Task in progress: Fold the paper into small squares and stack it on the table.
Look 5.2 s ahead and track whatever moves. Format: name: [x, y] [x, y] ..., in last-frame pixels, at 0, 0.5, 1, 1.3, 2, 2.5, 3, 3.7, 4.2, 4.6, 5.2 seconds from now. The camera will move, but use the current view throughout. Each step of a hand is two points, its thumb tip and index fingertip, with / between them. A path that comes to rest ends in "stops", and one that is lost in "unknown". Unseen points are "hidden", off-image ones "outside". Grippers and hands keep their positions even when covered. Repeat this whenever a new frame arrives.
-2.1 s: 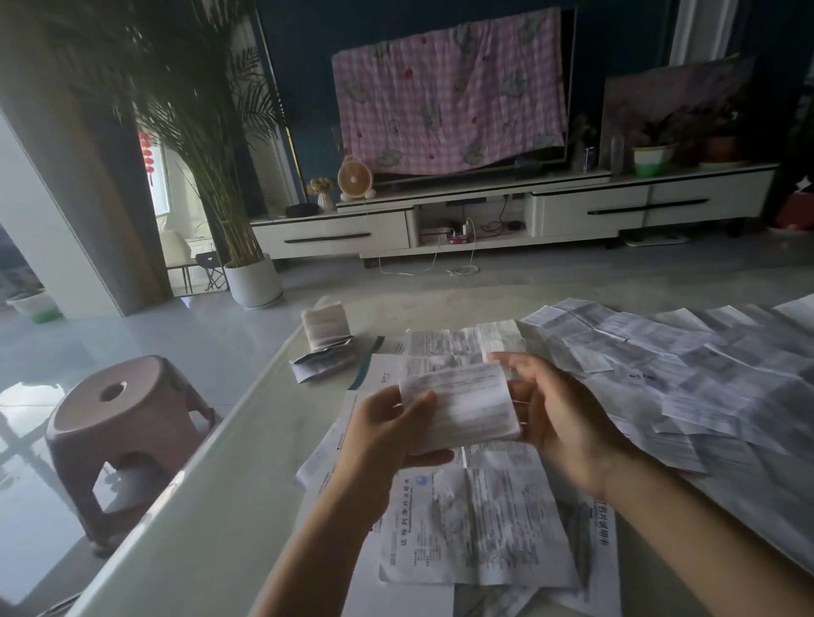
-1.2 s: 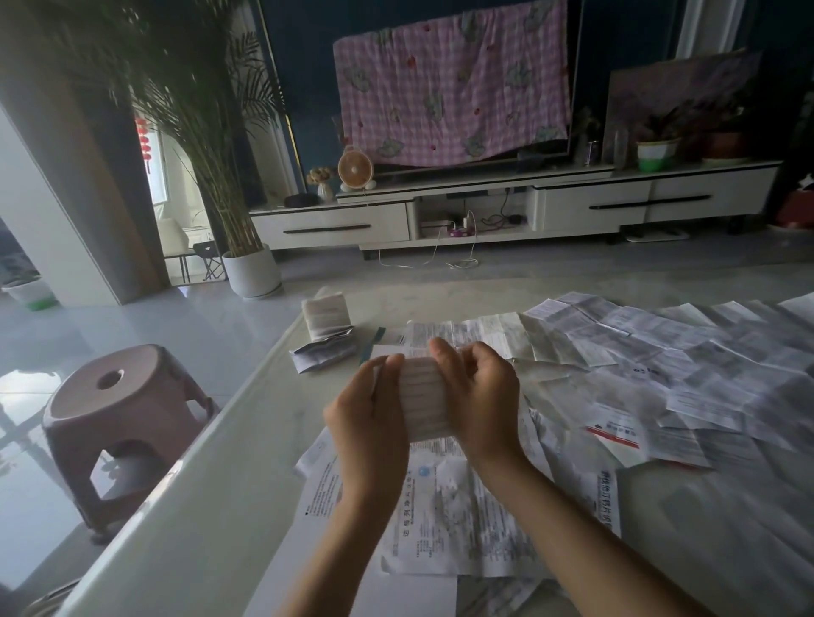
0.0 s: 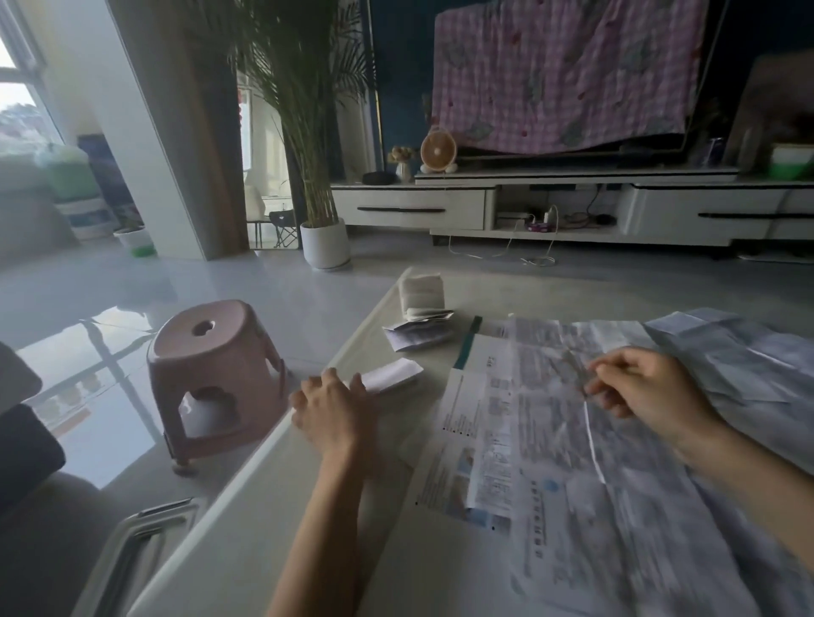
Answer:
printed leaflet with blue logo: [598, 477] [603, 496] [639, 407] [664, 363] [568, 406] [570, 397] [719, 596] [693, 470] [679, 452] [725, 584] [671, 452]
left hand: [350, 373]/[326, 372] [532, 407]/[532, 389] [459, 361]/[474, 372] [535, 349]/[530, 367] [562, 408]/[574, 395] [475, 367]/[485, 377] [599, 443]/[603, 471] [599, 422]/[618, 432] [584, 435]/[605, 421] [602, 446]/[634, 459] [626, 446]/[647, 433]
right hand: [597, 366]/[586, 372] outside/[575, 457] [634, 409]/[627, 435] [696, 323]/[627, 331] [624, 404]/[589, 384] [682, 390]/[655, 394] [589, 402]/[582, 381] [759, 318]/[696, 335] [738, 473]/[706, 436] [702, 521]/[652, 475] [678, 434]/[642, 412]

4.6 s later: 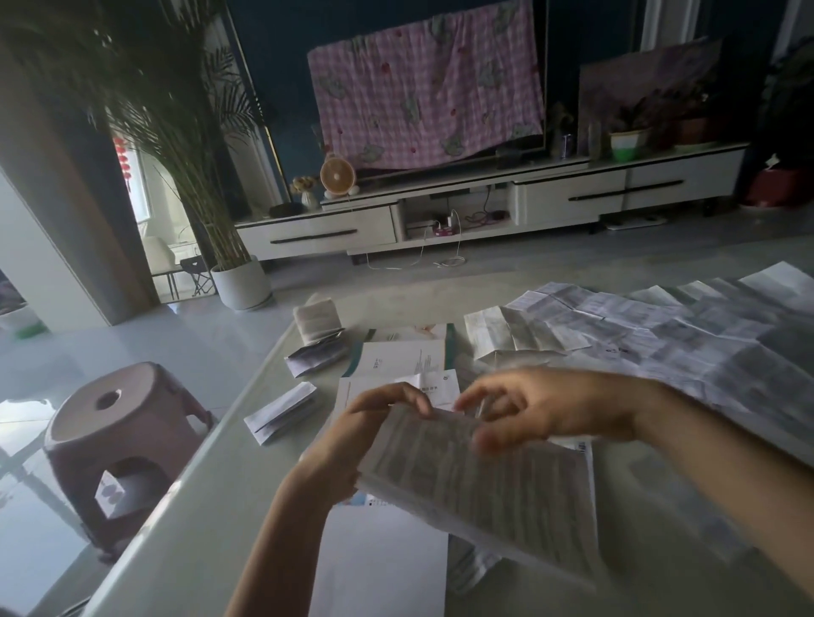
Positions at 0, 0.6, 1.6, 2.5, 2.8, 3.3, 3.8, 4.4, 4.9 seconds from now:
printed leaflet with blue logo: [490, 486] [466, 404] [464, 416] [279, 382] [284, 400] [268, 408] stops
thin white paper slip: [426, 387] [426, 387] [426, 387] [426, 387] [426, 387] [426, 387] [426, 387] [391, 435] [371, 439]
left hand: [416, 413]/[431, 416] [438, 408]/[453, 395] [438, 386]/[452, 403] [241, 370]/[233, 363] [275, 401]/[279, 384] [267, 417]/[251, 392] [260, 408]/[240, 385] [342, 419]/[356, 399] [373, 425]/[391, 413]
right hand: [470, 447]/[457, 425] [479, 390]/[459, 380] [465, 369]/[493, 370] [316, 355]/[322, 355] [304, 384]/[306, 373] [281, 411]/[289, 380] [373, 370]/[362, 350] [423, 478]/[397, 443] [401, 415]/[402, 391]

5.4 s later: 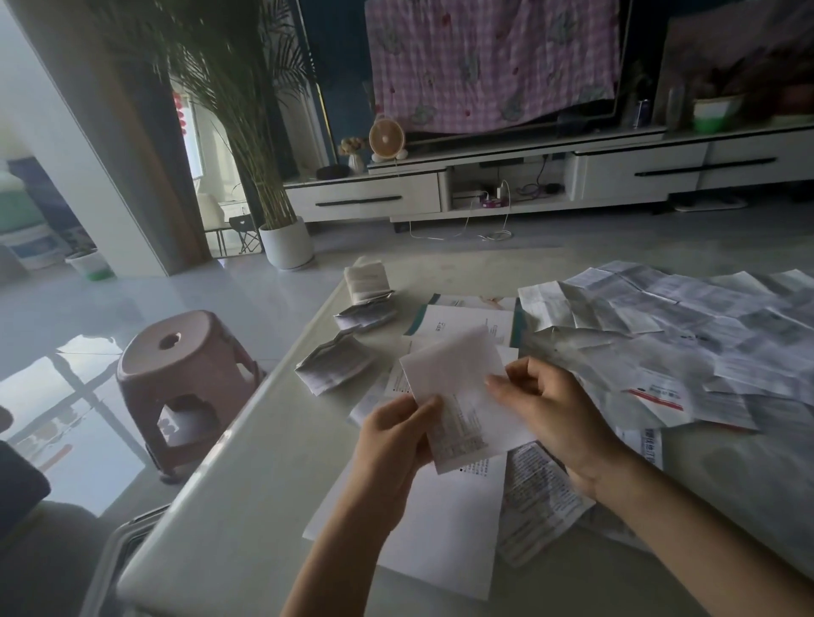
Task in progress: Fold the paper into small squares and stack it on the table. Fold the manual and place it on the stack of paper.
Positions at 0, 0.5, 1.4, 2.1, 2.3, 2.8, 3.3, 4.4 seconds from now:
thin white paper slip: [466, 398] [422, 392] [318, 409] [293, 434] [271, 443] [304, 444] stops
illustrated manual with teal edges: [452, 483] [452, 483] [452, 483] [452, 483] [452, 483] [452, 483] [442, 395] [517, 348]
left hand: [440, 401]/[459, 404] [413, 408]/[418, 396] [327, 393]/[326, 380] [322, 431]/[319, 427] [339, 437]/[350, 413] [307, 400]/[316, 398] [257, 463]/[269, 444] [433, 376]/[476, 340]
right hand: [481, 374]/[484, 384] [446, 368]/[457, 332] [338, 394]/[337, 389] [399, 405]/[389, 407] [408, 402]/[398, 403] [520, 453]/[457, 409] [485, 412]/[474, 416] [562, 324]/[575, 292]

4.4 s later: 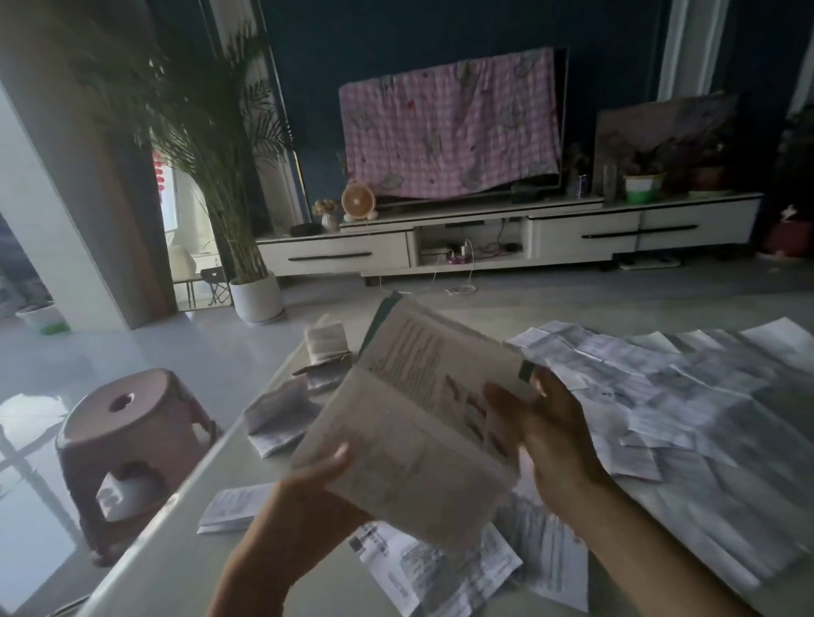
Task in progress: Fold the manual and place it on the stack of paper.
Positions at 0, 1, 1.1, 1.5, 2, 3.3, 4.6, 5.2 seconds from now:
illustrated manual with teal edges: [417, 420] [439, 480] [450, 489] [448, 498] [405, 449] [429, 464] [470, 464] [332, 501]
left hand: [351, 445]/[402, 407] [394, 448]/[405, 444] [395, 438]/[410, 444] [394, 429]/[408, 445] [349, 416]/[351, 422] [347, 413]/[356, 416] [440, 440]/[425, 419] [299, 445]/[327, 444]
right hand: [482, 389]/[494, 359] [488, 393]/[478, 399] [487, 397]/[483, 403] [478, 404]/[472, 411] [508, 383]/[485, 400] [492, 448]/[478, 407] [464, 438]/[453, 427] [381, 496]/[386, 485]

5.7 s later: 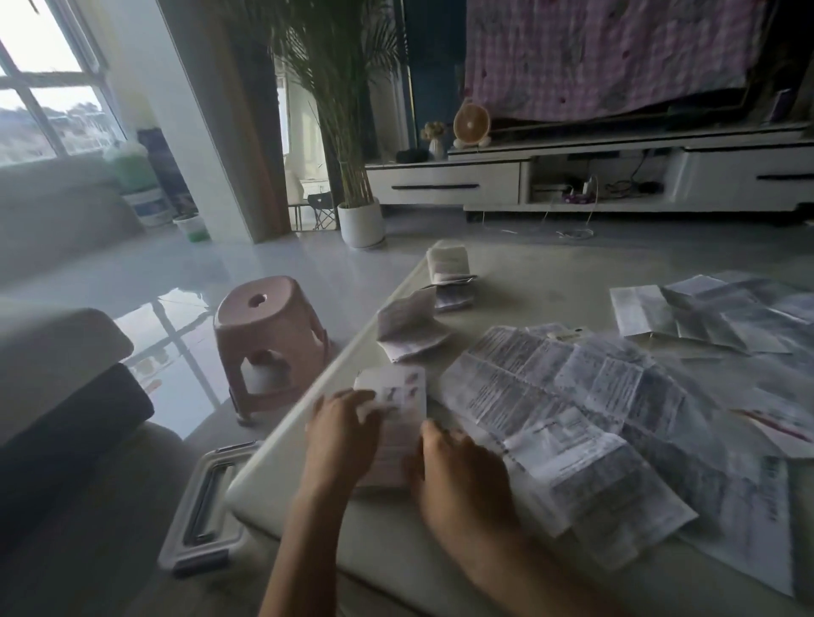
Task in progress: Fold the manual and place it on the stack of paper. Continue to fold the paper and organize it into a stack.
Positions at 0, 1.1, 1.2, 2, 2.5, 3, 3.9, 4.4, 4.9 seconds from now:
illustrated manual with teal edges: [389, 426] [376, 436] stops
small creased printed leaflet: [598, 483] [594, 486] [584, 446] [580, 430] [506, 447] [406, 436] stops
large creased printed sheet: [560, 385] [560, 385] [560, 385] [560, 385] [560, 385] [580, 401] [703, 300] outside outside
left hand: [374, 409]/[372, 391] [569, 463]/[567, 459] [563, 435]/[555, 415] [551, 430]/[548, 414] [484, 388]/[488, 394] [372, 388]/[365, 368] [545, 319]/[475, 283] [734, 404]/[698, 339] outside/[787, 290]
right hand: [411, 437]/[413, 421] [587, 452]/[569, 450] [592, 421]/[582, 423] [579, 409]/[572, 420] [542, 437]/[547, 459] [553, 482]/[535, 442] [746, 276]/[754, 230] outside outside

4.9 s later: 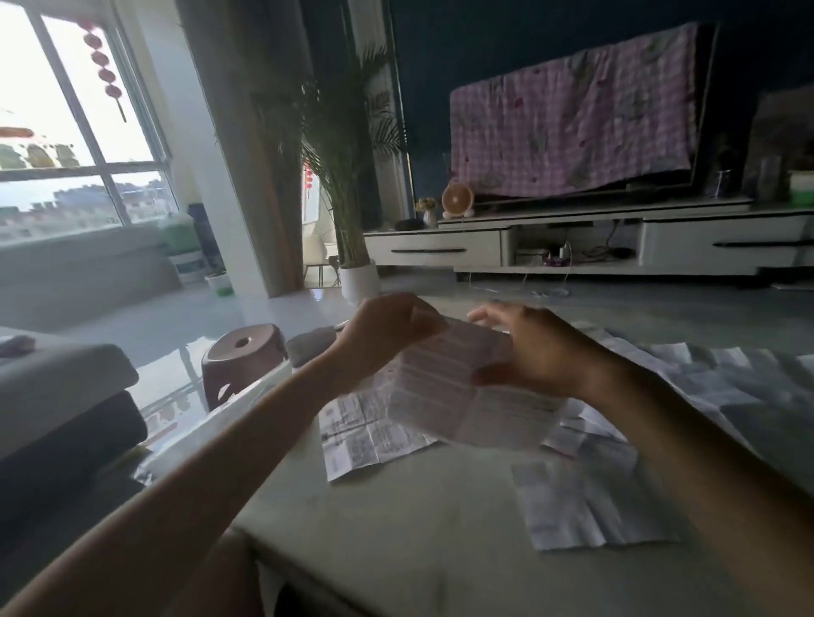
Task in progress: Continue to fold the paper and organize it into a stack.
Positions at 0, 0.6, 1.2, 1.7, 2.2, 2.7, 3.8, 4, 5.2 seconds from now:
large creased printed sheet: [471, 385] [496, 372] [472, 418] [487, 397] [477, 403] [474, 407] [439, 458] [434, 483] [400, 513]
left hand: [437, 315]/[434, 317] [433, 367]/[441, 374] [391, 388]/[413, 392] [420, 334]/[457, 363] [455, 402]/[469, 393] [434, 370]/[484, 404] [449, 458]/[427, 436] [442, 506]/[445, 486] [426, 476]/[417, 484]
right hand: [463, 371]/[460, 322] [518, 347]/[514, 349] [550, 413]/[524, 412] [497, 390]/[496, 387] [495, 396]/[482, 389] [526, 407]/[508, 416] [451, 423]/[467, 444] [432, 469]/[451, 464] [425, 470]/[424, 446]

